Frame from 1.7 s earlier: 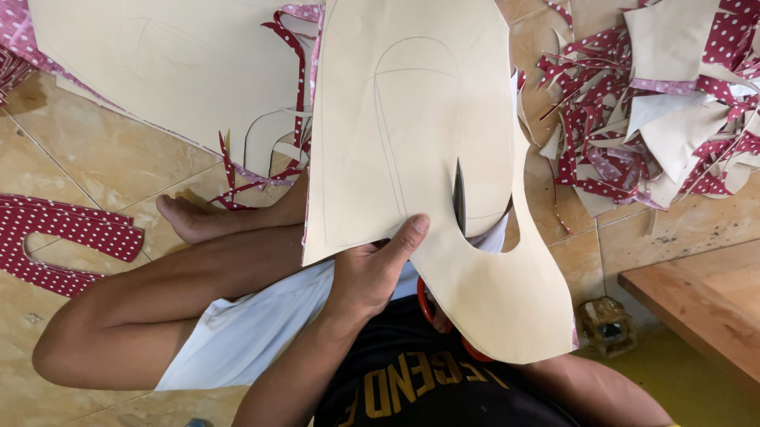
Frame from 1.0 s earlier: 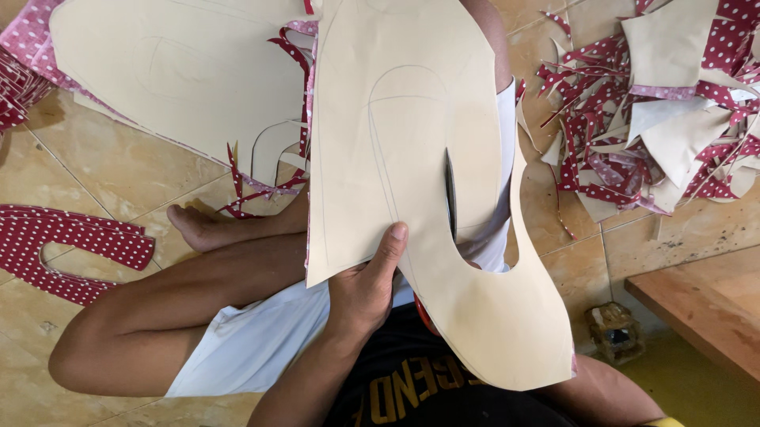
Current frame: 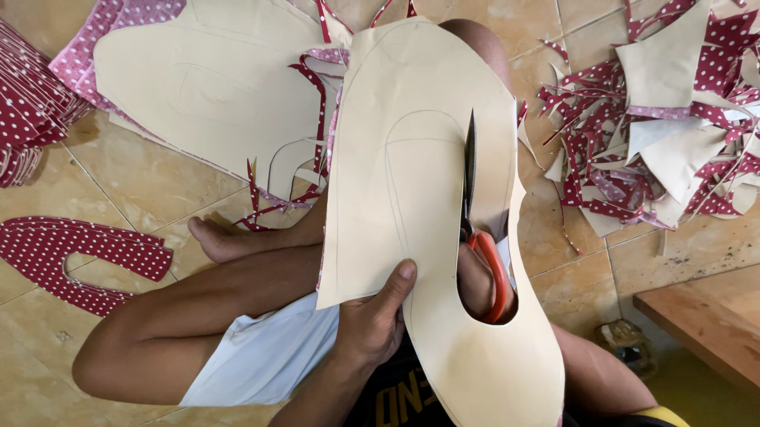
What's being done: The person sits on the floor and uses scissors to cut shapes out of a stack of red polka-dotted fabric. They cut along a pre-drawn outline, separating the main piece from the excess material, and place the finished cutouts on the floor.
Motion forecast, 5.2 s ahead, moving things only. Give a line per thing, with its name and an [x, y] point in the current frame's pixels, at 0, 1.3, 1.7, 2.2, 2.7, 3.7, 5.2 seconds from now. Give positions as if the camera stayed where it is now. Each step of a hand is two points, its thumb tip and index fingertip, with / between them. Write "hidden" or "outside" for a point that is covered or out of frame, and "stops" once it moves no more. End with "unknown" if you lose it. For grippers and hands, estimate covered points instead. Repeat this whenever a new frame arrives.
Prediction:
red-handled scissors: [471, 231] [462, 231] [441, 248] [397, 219] [405, 218] [378, 282] [344, 247]
cream-backed polka-dot fabric piece with drawn outline: [422, 219] [339, 170] [320, 151] [248, 173] [253, 189] [147, 236] [59, 210]
left hand: [408, 268]/[404, 235] [200, 246]/[154, 225] [306, 201]/[316, 174] [281, 218]/[276, 193] [299, 235]/[304, 214] [218, 275]/[156, 188] [178, 263]/[99, 204]
right hand: [440, 242]/[424, 244] [453, 264]/[455, 258] [430, 271]/[439, 286] [379, 248]/[387, 258] [385, 252]/[389, 245] [371, 302]/[376, 294] [318, 268]/[331, 266]

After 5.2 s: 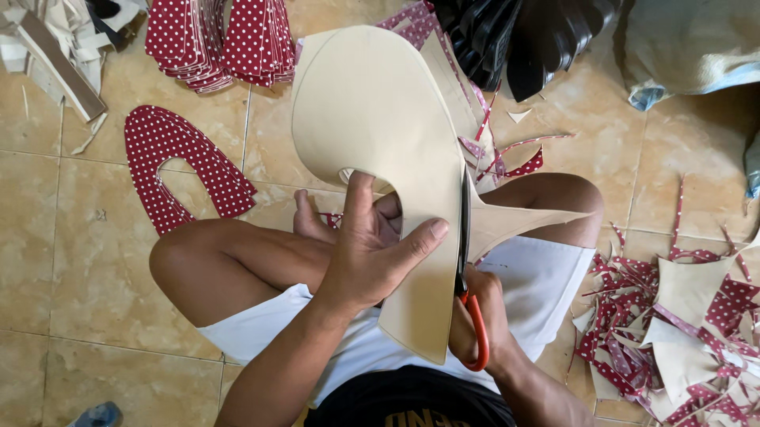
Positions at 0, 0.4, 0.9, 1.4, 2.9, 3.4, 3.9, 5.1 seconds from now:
red-handled scissors: [464, 282] [476, 260] [480, 266] [566, 241] [472, 283] [482, 291] [488, 286] [513, 294]
cream-backed polka-dot fabric piece with drawn outline: [392, 148] [402, 153] [410, 174] [426, 211] [400, 222] [377, 222] [386, 233] [419, 268]
left hand: [432, 219]/[403, 159] [434, 217]/[415, 181] [442, 231]/[417, 189] [431, 247]/[433, 220] [427, 249]/[413, 202] [389, 201]/[388, 153] [417, 223]/[430, 211] [457, 292]/[460, 274]
right hand: [437, 285]/[438, 290] [456, 269]/[454, 272] [461, 282]/[457, 276] [494, 256]/[480, 231] [461, 299]/[464, 293] [436, 307]/[430, 290] [466, 286]/[461, 255] [505, 311]/[511, 303]

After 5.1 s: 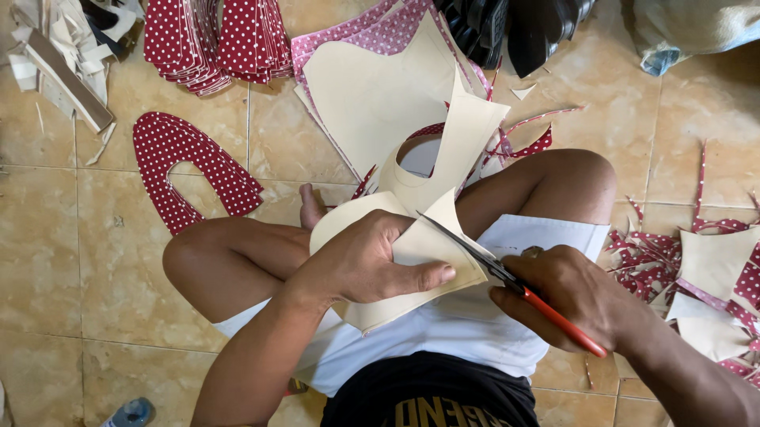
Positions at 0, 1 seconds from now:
red-handled scissors: [508, 279] [470, 192]
cream-backed polka-dot fabric piece with drawn outline: [410, 255] [342, 284]
left hand: [448, 277]/[451, 260] [308, 307]/[278, 269]
right hand: [500, 296]/[506, 288] [471, 220]/[435, 213]

